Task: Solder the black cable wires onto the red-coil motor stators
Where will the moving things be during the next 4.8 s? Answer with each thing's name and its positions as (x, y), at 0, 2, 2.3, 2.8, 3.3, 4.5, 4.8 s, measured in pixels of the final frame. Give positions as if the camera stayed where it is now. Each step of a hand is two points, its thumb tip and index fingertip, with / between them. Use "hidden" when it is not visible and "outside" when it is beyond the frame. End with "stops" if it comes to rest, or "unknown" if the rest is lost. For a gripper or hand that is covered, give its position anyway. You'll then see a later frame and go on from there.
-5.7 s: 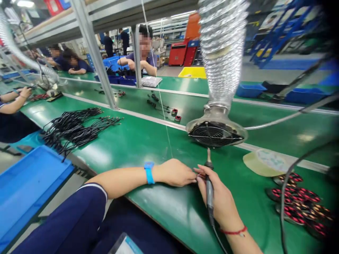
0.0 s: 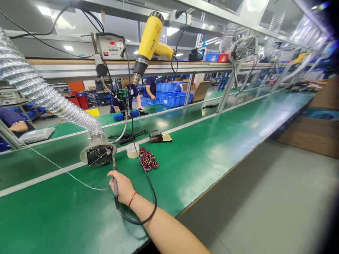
grey soldering iron: (115, 183) (126, 178) (128, 178) (127, 175) (126, 174) (133, 174) (135, 174)
thin silver solder wire: (71, 176) (95, 183) (102, 178) (94, 171) (90, 171) (101, 173) (105, 173)
bundle of black cables: (130, 137) (130, 137) (130, 137) (90, 144) hidden (16, 241) (57, 236)
right hand: (113, 184)/(106, 176) (116, 183)/(120, 173) (119, 175)/(124, 168) (121, 173)/(120, 169) (122, 171)/(119, 167) (124, 173)/(128, 166) (127, 176)/(130, 165)

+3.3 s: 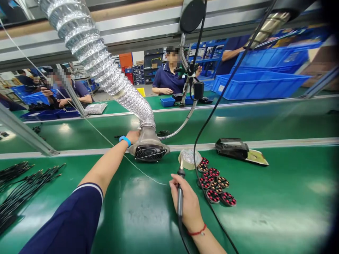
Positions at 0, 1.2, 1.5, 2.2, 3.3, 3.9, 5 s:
grey soldering iron: (180, 192) (192, 199) (198, 203) hidden (197, 199) (182, 204) (199, 200)
thin silver solder wire: (135, 167) (146, 171) (150, 174) hidden (152, 177) (116, 177) (103, 171)
bundle of black cables: hidden (79, 213) (103, 225) (102, 226) (105, 223) (105, 232) (105, 232)
right hand: (174, 185)/(170, 177) (177, 189)/(184, 181) (181, 197)/(188, 183) unknown

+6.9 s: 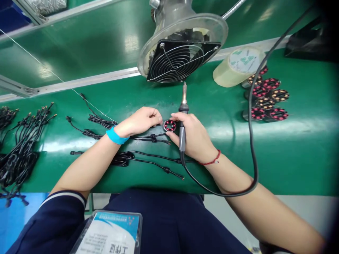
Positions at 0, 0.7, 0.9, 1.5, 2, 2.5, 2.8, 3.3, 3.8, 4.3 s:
grey soldering iron: (183, 127) (186, 125) (187, 124) (184, 125) (183, 124) (194, 123) (198, 130) (197, 133) (198, 132) (194, 133)
thin silver solder wire: (95, 107) (96, 107) (98, 108) (110, 98) (109, 103) (108, 106) (92, 104) (93, 105) (103, 106) (94, 110)
red-coil motor stator: (169, 126) (174, 124) (175, 123) (174, 123) (174, 123) (176, 120) stops
left hand: (162, 120)/(161, 125) (165, 117)/(162, 123) (167, 119)/(162, 120) (162, 118)/(162, 120) (163, 114)/(165, 115) (160, 134)/(159, 134) (166, 132)/(162, 131) (169, 123)/(167, 128) (171, 123)/(161, 135) (167, 130)/(167, 132)
right hand: (167, 131)/(168, 117) (167, 129)/(172, 115) (168, 128)/(174, 113) (169, 128)/(171, 113) (171, 128)/(170, 112) (185, 127)/(179, 110) (176, 129)/(179, 112) (172, 130)/(183, 115) (171, 128)/(186, 112) (173, 129)/(184, 115)

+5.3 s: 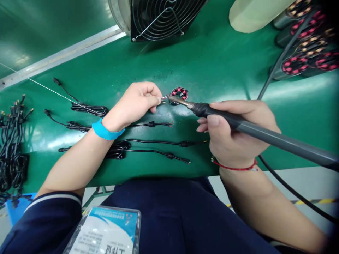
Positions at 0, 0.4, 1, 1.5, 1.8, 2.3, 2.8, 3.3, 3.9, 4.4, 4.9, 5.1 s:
grey soldering iron: hidden hidden hidden (193, 94) (195, 91) (188, 95) (198, 93) (197, 98) (252, 123) (259, 144) (255, 142) (254, 142)
thin silver solder wire: (58, 94) (62, 95) (61, 94) (59, 94) (60, 95) (61, 94) (80, 83) (78, 93) (80, 94) (84, 96) (87, 97) (88, 97)
left hand: (157, 103)/(159, 105) (156, 103)/(160, 104) (157, 102)/(159, 103) (155, 101)/(160, 102) (155, 98)/(160, 99) (153, 97)/(156, 95) (162, 100)/(162, 102) (157, 102)/(161, 106) (158, 101)/(161, 105) (159, 101)/(158, 104) stops

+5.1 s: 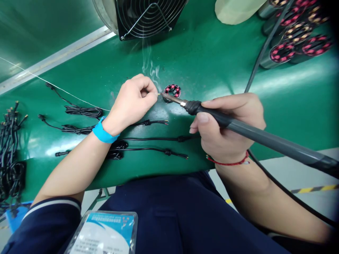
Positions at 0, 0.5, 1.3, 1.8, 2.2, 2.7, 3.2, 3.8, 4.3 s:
grey soldering iron: (246, 130) (242, 125) (184, 90) (181, 96) (190, 91) (197, 91) (187, 99) (251, 123) (247, 127)
thin silver solder wire: (79, 99) (80, 98) (74, 95) (59, 96) (71, 84) (67, 89) (72, 94) (76, 96) (82, 97)
left hand: (152, 96)/(151, 100) (153, 95)/(152, 100) (153, 93)/(157, 95) (153, 93)/(154, 93) (157, 95)/(154, 97) (151, 98)/(155, 102) stops
right hand: (198, 114)/(201, 108) (192, 110)/(193, 89) (169, 92)/(163, 68) (164, 99)/(158, 72) (161, 95)/(163, 67) (169, 96)/(166, 68) (166, 98)/(157, 82) (196, 103)/(195, 83) (198, 115)/(203, 106)

